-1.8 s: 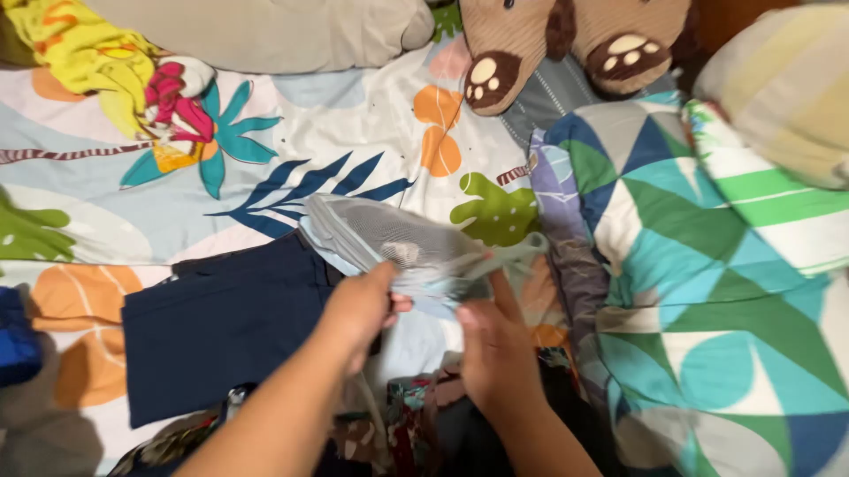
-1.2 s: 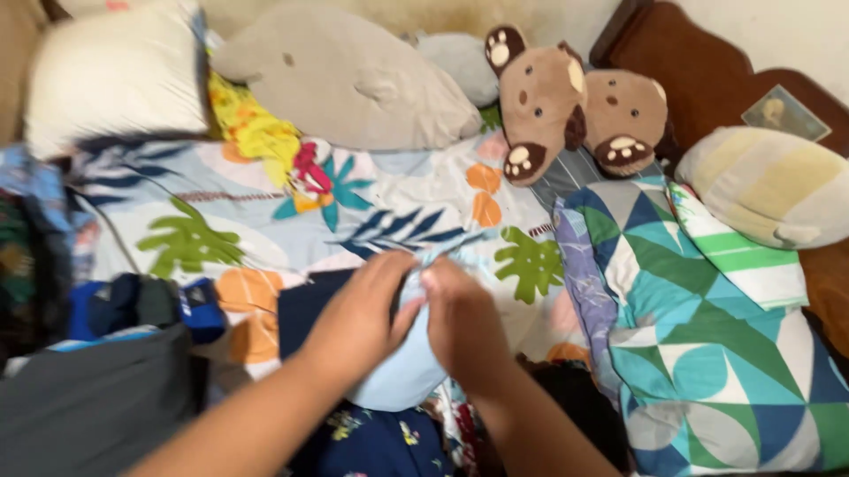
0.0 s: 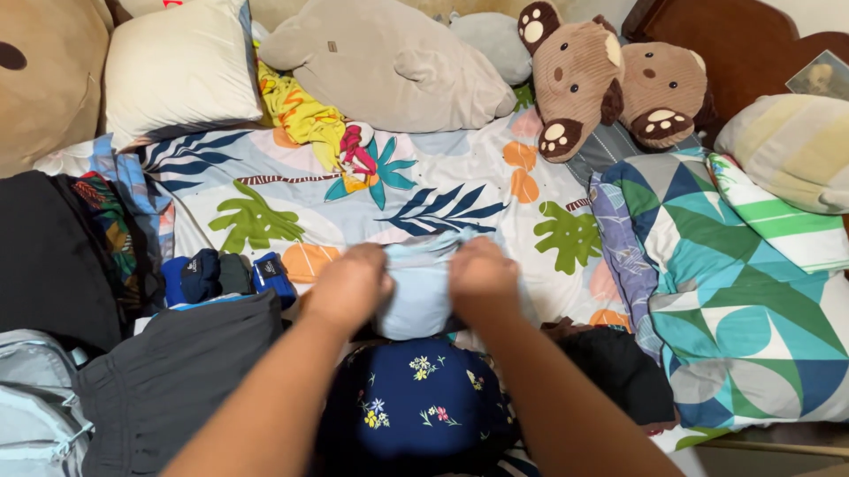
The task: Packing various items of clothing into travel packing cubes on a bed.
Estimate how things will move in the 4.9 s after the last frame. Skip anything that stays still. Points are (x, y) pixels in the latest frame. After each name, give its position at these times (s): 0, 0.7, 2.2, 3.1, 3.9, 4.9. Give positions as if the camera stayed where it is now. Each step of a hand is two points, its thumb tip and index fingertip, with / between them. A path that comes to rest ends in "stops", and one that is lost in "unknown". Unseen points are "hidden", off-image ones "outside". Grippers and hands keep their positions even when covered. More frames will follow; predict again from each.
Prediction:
slim light blue packing cube filled with dark clothing: (419, 285) (382, 309) (322, 346) (355, 370) (390, 401) (380, 386)
left hand: (382, 273)/(377, 267) (370, 297)/(375, 283) (296, 356)/(289, 348) (272, 353)/(260, 339) (392, 397)/(403, 384) (410, 376)/(405, 377)
right hand: (450, 260)/(460, 262) (404, 286)/(401, 297) (324, 331)/(329, 334) (427, 357)/(425, 350) (439, 414)/(445, 413) (406, 402)/(412, 378)

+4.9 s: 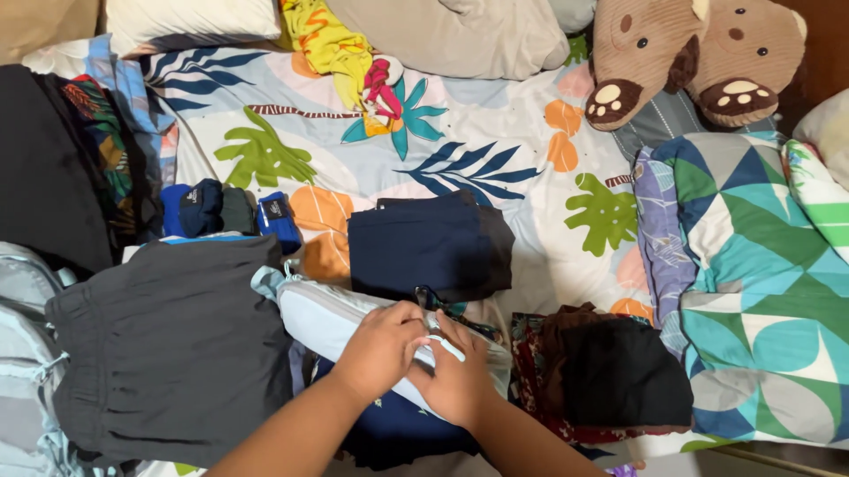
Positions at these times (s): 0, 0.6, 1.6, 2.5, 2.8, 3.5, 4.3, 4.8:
slim light blue packing cube filled with dark clothing: (391, 344) (404, 346) (465, 287) (407, 287) (395, 286) (423, 237) (418, 344) (417, 337)
left hand: (426, 340)/(421, 340) (405, 346)/(401, 336) (476, 285)/(454, 253) (391, 261)/(378, 241) (399, 276)/(374, 264) (353, 218)/(333, 223) (401, 326)/(382, 308) (392, 314)/(373, 310)
right hand: (415, 363)/(425, 340) (440, 347)/(441, 339) (508, 301)/(542, 243) (370, 220)/(387, 231) (390, 248)/(394, 261) (556, 139)/(549, 138) (411, 288)/(414, 292) (434, 294)/(439, 301)

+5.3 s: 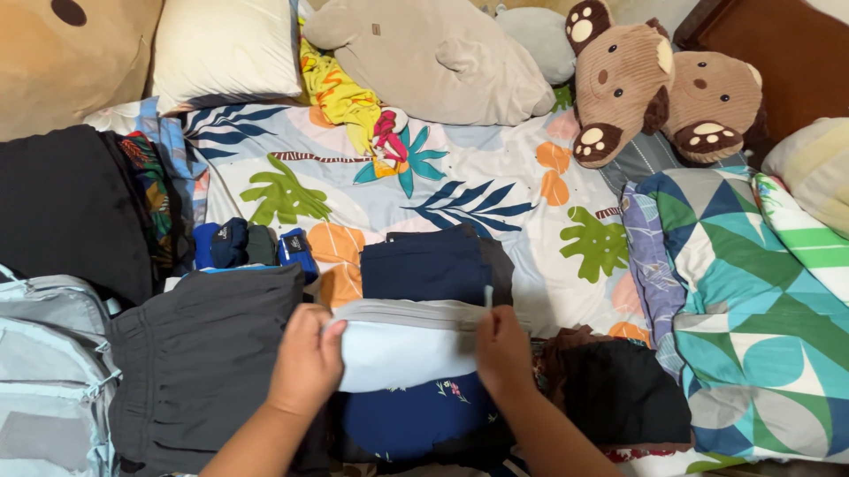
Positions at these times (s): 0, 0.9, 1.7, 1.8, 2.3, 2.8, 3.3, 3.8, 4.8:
slim light blue packing cube filled with dark clothing: (409, 344) (438, 310) (408, 345) (413, 351) (397, 320) (443, 286) (541, 282) (604, 244) (587, 237)
left hand: (341, 320)/(329, 326) (414, 317)/(361, 278) (406, 316)/(404, 292) (413, 330)/(412, 303) (376, 279)/(376, 282) (427, 322)/(411, 310) (518, 312)/(496, 309) (585, 288)/(564, 275) (555, 306)/(555, 281)
right hand: (481, 315)/(482, 322) (465, 328)/(445, 324) (453, 278)/(454, 260) (466, 258)/(455, 245) (433, 357)/(431, 321) (455, 338)/(480, 308) (551, 340)/(551, 323) (625, 292)/(619, 281) (577, 312)/(581, 290)

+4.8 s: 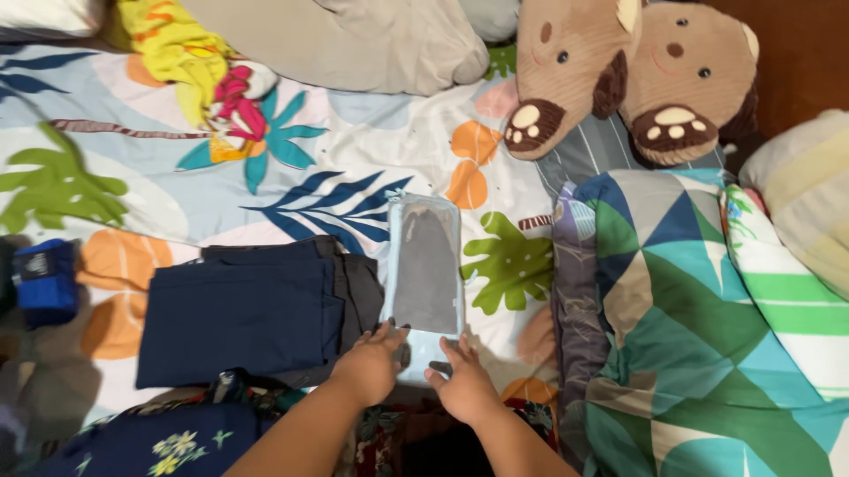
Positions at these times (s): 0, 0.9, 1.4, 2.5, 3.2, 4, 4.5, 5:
slim light blue packing cube filled with dark clothing: (426, 285) (366, 282) stops
left hand: (393, 368)/(405, 328) outside outside outside outside outside outside outside
right hand: (426, 373)/(445, 337) outside outside outside outside outside outside outside

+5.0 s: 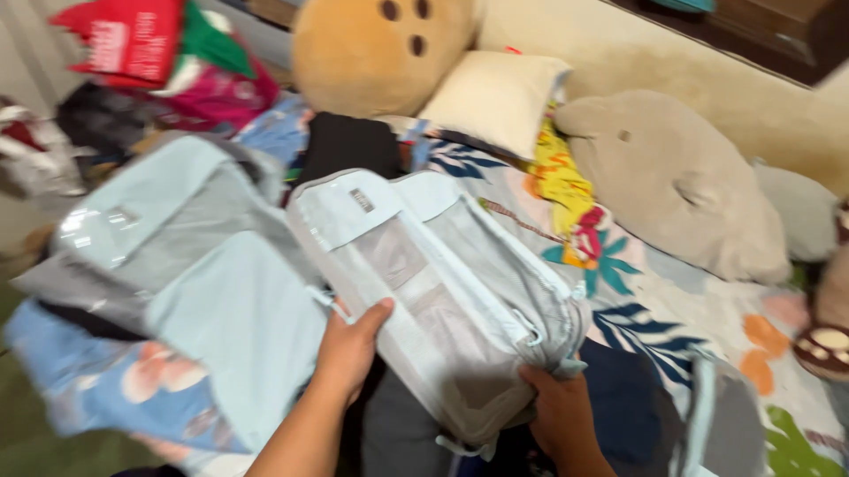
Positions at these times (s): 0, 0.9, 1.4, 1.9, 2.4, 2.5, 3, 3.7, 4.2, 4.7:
bunch of small empty light blue mesh packing cubes: (438, 302) (592, 289) (583, 286) stops
medium empty light blue packing cube: (245, 331) (245, 331) (245, 331) (245, 331) (245, 331) (245, 331) (245, 331) (254, 316) (257, 273) (514, 257)
left hand: (388, 303)/(374, 281) (568, 310)/(537, 273) (563, 342)/(547, 316) (412, 339)/(395, 321) (326, 380)/(316, 364) (320, 381)/(312, 365) (291, 411)/(287, 378) (310, 386)/(311, 380) (268, 321)/(261, 308) (448, 324)/(447, 294)
right hand: (524, 368)/(529, 349) (604, 379)/(609, 377) (580, 358)/(572, 350) (465, 351)/(454, 340) (380, 364)/(385, 340) (368, 369)/(379, 343) (353, 398)/(368, 343) (356, 398)/(370, 343) (405, 384)/(419, 342) (604, 364)/(659, 266)

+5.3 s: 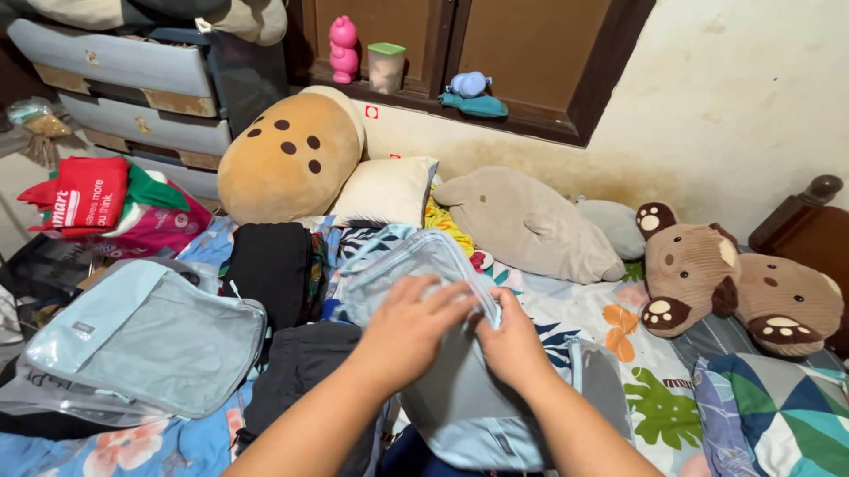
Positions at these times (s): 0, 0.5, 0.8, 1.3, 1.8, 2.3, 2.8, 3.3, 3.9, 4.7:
medium empty light blue packing cube: (444, 351) (436, 370) (427, 361) (420, 366) (423, 357) (420, 345) (389, 350) (406, 396) (408, 332) (399, 350)
left hand: (431, 319)/(466, 289) (450, 332)/(452, 291) (452, 329)/(444, 300) (417, 292)/(410, 288) (361, 283)/(356, 266) (395, 276)/(406, 287) (382, 285)/(389, 292) (413, 324)/(403, 309) (426, 320)/(417, 292) (420, 317)/(402, 277)
right hand: (472, 316)/(481, 298) (450, 335)/(448, 290) (448, 329)/(446, 304) (454, 340)/(452, 320) (492, 340)/(490, 312) (396, 416)/(422, 360) (398, 369)/(398, 350) (438, 298)/(436, 303) (440, 278)/(437, 288) (457, 272)/(450, 275)

